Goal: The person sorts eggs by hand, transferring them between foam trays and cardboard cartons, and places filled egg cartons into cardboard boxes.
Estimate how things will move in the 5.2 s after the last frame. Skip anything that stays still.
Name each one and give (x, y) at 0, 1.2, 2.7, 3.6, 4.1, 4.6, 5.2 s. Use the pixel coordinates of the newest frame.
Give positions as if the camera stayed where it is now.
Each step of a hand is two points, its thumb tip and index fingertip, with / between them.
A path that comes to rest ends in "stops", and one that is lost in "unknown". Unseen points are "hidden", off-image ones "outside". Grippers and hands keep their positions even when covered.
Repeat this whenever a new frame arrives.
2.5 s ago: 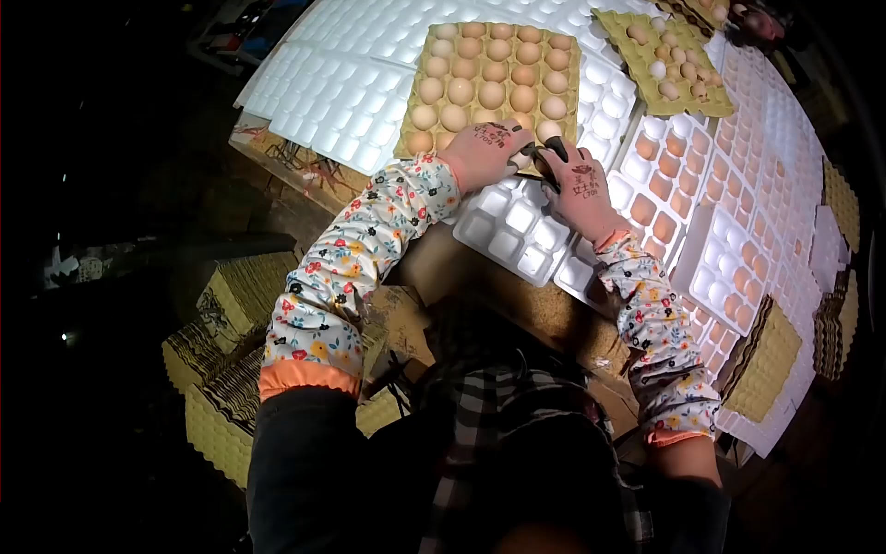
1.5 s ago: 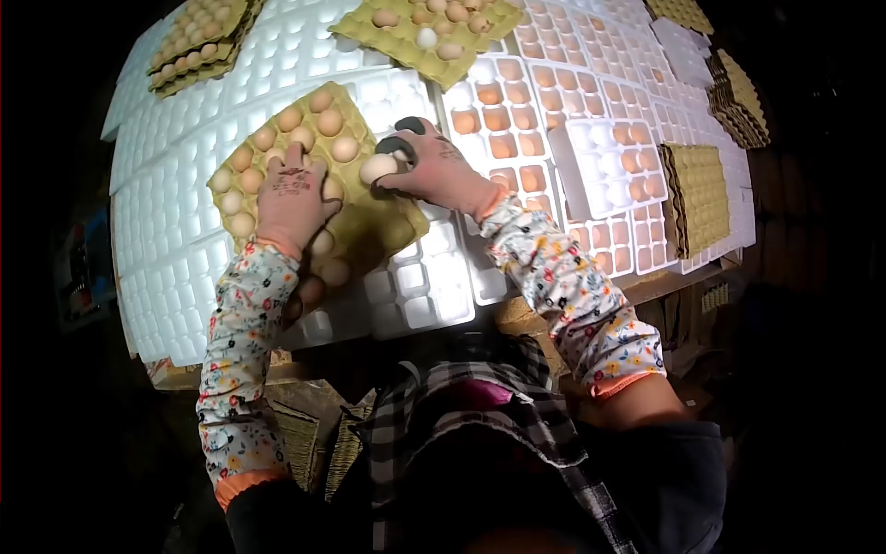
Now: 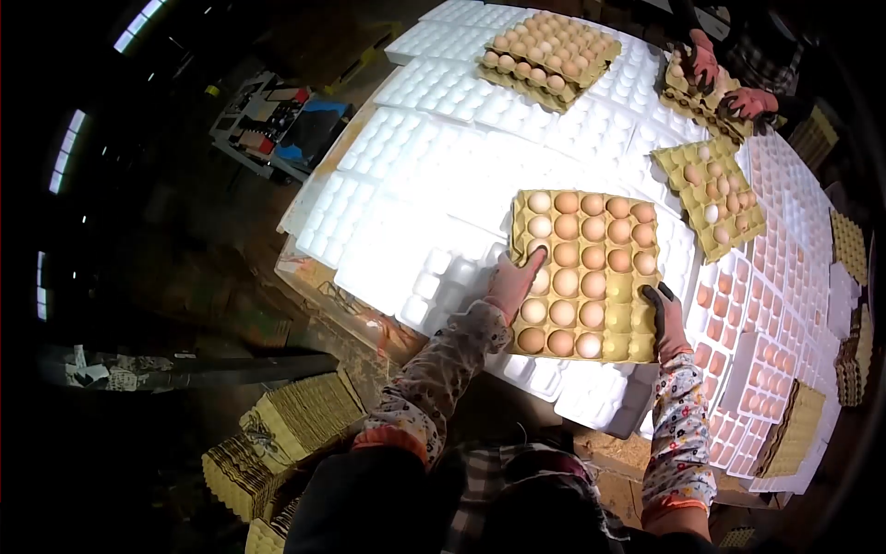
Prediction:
yellow cardboard egg tray: (584, 276) (549, 277) (529, 282) stops
white foam egg carton: (761, 377) (710, 340) (381, 75) stops
left hand: (541, 254)/(524, 255) (719, 360)/(696, 347) (384, 86)/(363, 101) (572, 250)/(576, 231) (595, 225)/(592, 199) (675, 274)/(678, 263) (513, 188)/(513, 176)
right hand: (648, 288)/(639, 280) (681, 400)/(695, 398) (573, 324)/(606, 322) (598, 264)/(607, 241) (639, 234)/(643, 233) (684, 288)/(680, 288) (554, 202)/(555, 180)

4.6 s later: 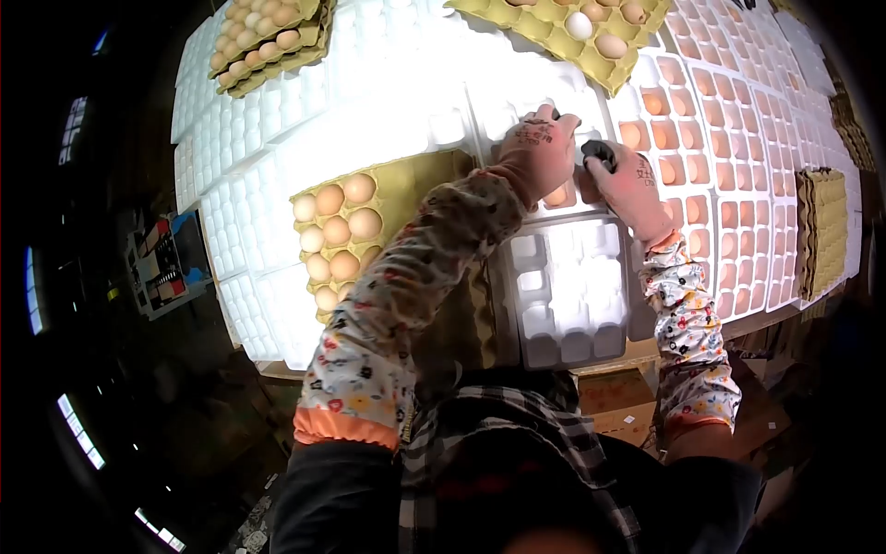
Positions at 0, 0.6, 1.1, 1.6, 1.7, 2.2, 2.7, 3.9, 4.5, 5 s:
brown egg: hidden hidden hidden (321, 237) (395, 200) (613, 131) (568, 83) hidden (545, 122) hidden
pale egg: hidden hidden hidden hidden hidden hidden hidden hidden (346, 309) (669, 82)
left hand: (569, 146)/(567, 125) (310, 209)/(304, 193) (327, 206)/(323, 182) (319, 246)/(301, 240) (309, 245)/(298, 243) (486, 128)/(495, 111) (387, 120)/(385, 95) (300, 286)/(306, 252) (307, 305)/(291, 277) (664, 194)/(658, 160)
right hand: (591, 163)/(590, 157) (345, 199)/(329, 173) (335, 227)/(343, 199) (317, 251)/(329, 216) (381, 225)/(396, 201) (603, 117)/(600, 96) (553, 83)/(573, 72) (347, 305)/(355, 275) (355, 322)/(352, 289) (672, 95)/(682, 74)

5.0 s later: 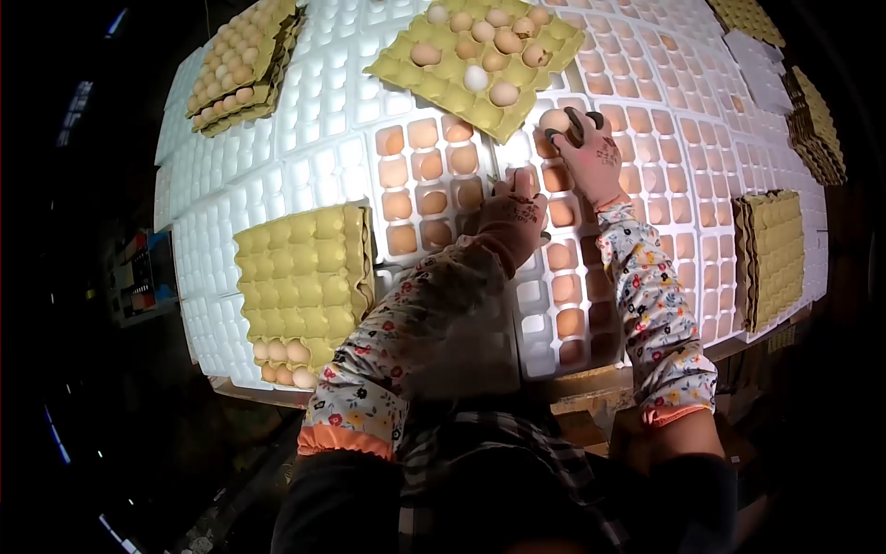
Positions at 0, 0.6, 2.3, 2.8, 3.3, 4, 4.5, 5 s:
yellow cardboard egg tray: (305, 288) (305, 288) (305, 288) (305, 288) (305, 288) (305, 288) (330, 296) (778, 254)
pale egg: (555, 123) (528, 111) hidden hidden hidden hidden hidden hidden
white egg: (260, 350) (260, 350) (260, 350) (237, 357) hidden hidden hidden hidden
left hand: (544, 235)/(538, 203) (534, 168)/(512, 130) (239, 382)/(232, 360) (236, 381)/(241, 350) (343, 421)/(335, 394) (449, 312)/(441, 283) (261, 369)/(258, 337) (499, 391)/(494, 364)
right hand: (556, 135)/(573, 112) (526, 116)/(522, 108) (270, 365)/(274, 343) (274, 388)/(274, 358) (438, 408)/(446, 375) (477, 350)/(479, 322) (410, 375)/(437, 320) (775, 312)/(783, 314)

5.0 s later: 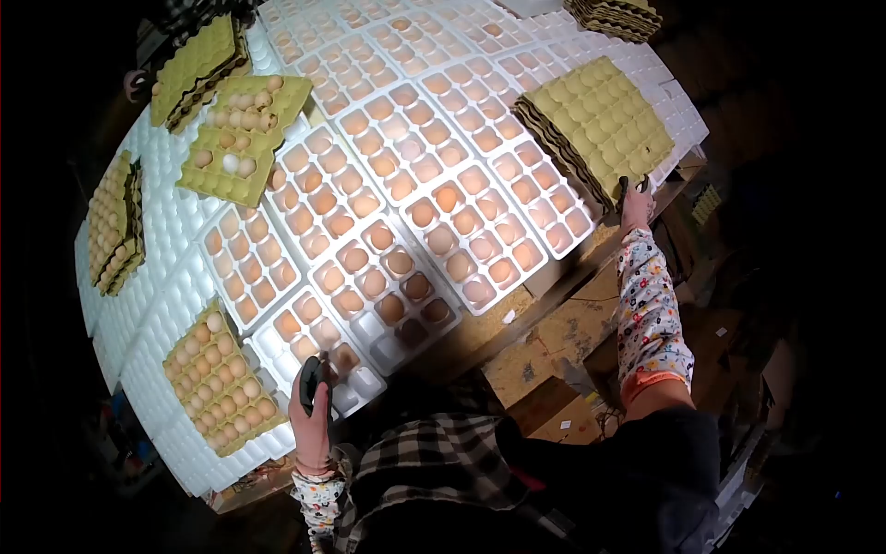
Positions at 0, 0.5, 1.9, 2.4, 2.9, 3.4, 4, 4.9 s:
yellow cardboard egg tray: (598, 125) (567, 134) stops
left hand: (322, 384)/(314, 366) (326, 465)/(303, 439) (231, 407)/(218, 386) (304, 395)/(301, 382) (245, 399)/(228, 381) (179, 344)/(182, 338) (191, 362)/(182, 340) (191, 250)/(187, 232)
right hand: (628, 177)/(643, 173) (538, 252)/(548, 224) (239, 382)/(226, 357) (350, 414)/(341, 383) (338, 353)/(338, 324) (208, 330)/(212, 314) (229, 330)/(231, 322) (187, 301)/(189, 287)

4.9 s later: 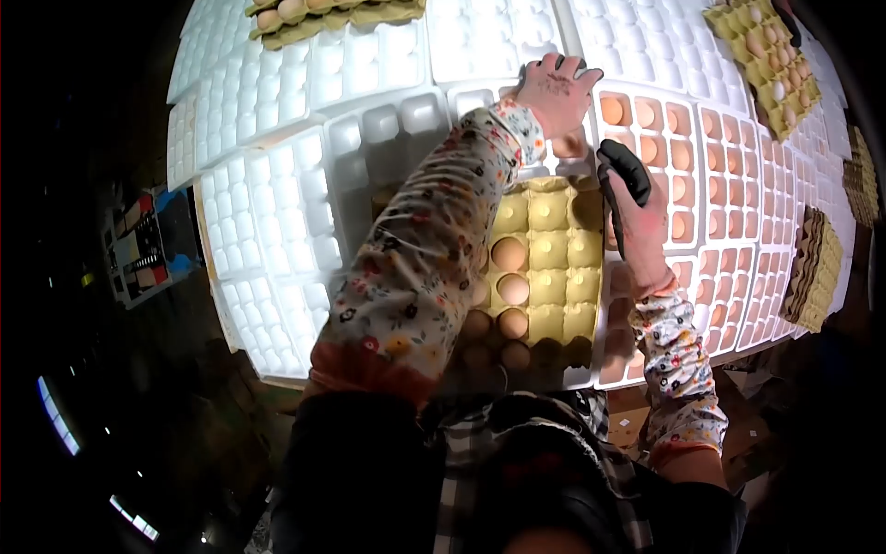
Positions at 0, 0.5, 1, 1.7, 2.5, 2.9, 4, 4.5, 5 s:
left hand: (589, 93)/(587, 63) (432, 230)/(437, 194) (358, 232)/(367, 203) (350, 117)/(339, 88) (404, 317)/(392, 285) (397, 356)/(390, 324) (470, 58)/(461, 21) (443, 337)/(453, 309) (433, 376)/(429, 350)
right hand: (603, 175)/(599, 152) (535, 267)/(522, 243) (456, 277)/(450, 242) (362, 115)/(364, 98) (463, 308)/(474, 279) (521, 321)/(519, 281) (500, 43)/(494, 35) (512, 342)/(507, 308) (497, 357)/(495, 334)

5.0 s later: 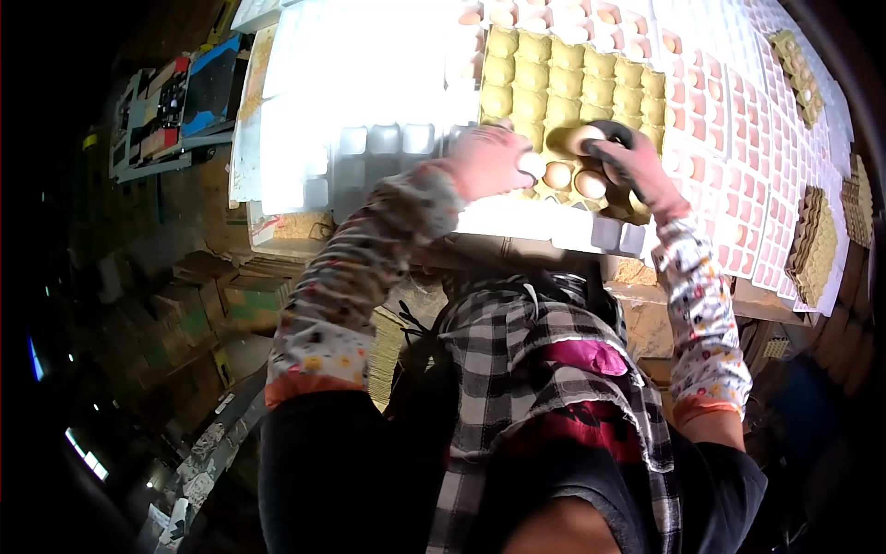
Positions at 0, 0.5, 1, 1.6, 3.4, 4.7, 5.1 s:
yellow cardboard egg tray: (570, 118) (570, 118) (570, 118) (570, 118) (816, 251) (846, 272) hidden
stack of empty cardboard egg trays: (856, 201) (856, 201) (856, 201) (856, 201) (856, 201) (857, 239) (805, 191)
left hand: (517, 172)/(516, 148) (417, 178)/(411, 147) (370, 54)/(365, 34) (520, 141)/(510, 109) (818, 256)/(814, 252) (859, 289)/(858, 264) (820, 271)/(820, 256)
right hand: (595, 146)/(588, 136) (554, 192)/(560, 147) (382, 47)/(381, 39) (589, 227)/(593, 172) (858, 253)/(861, 248) (864, 329)/(865, 319) (860, 249)/(848, 235)

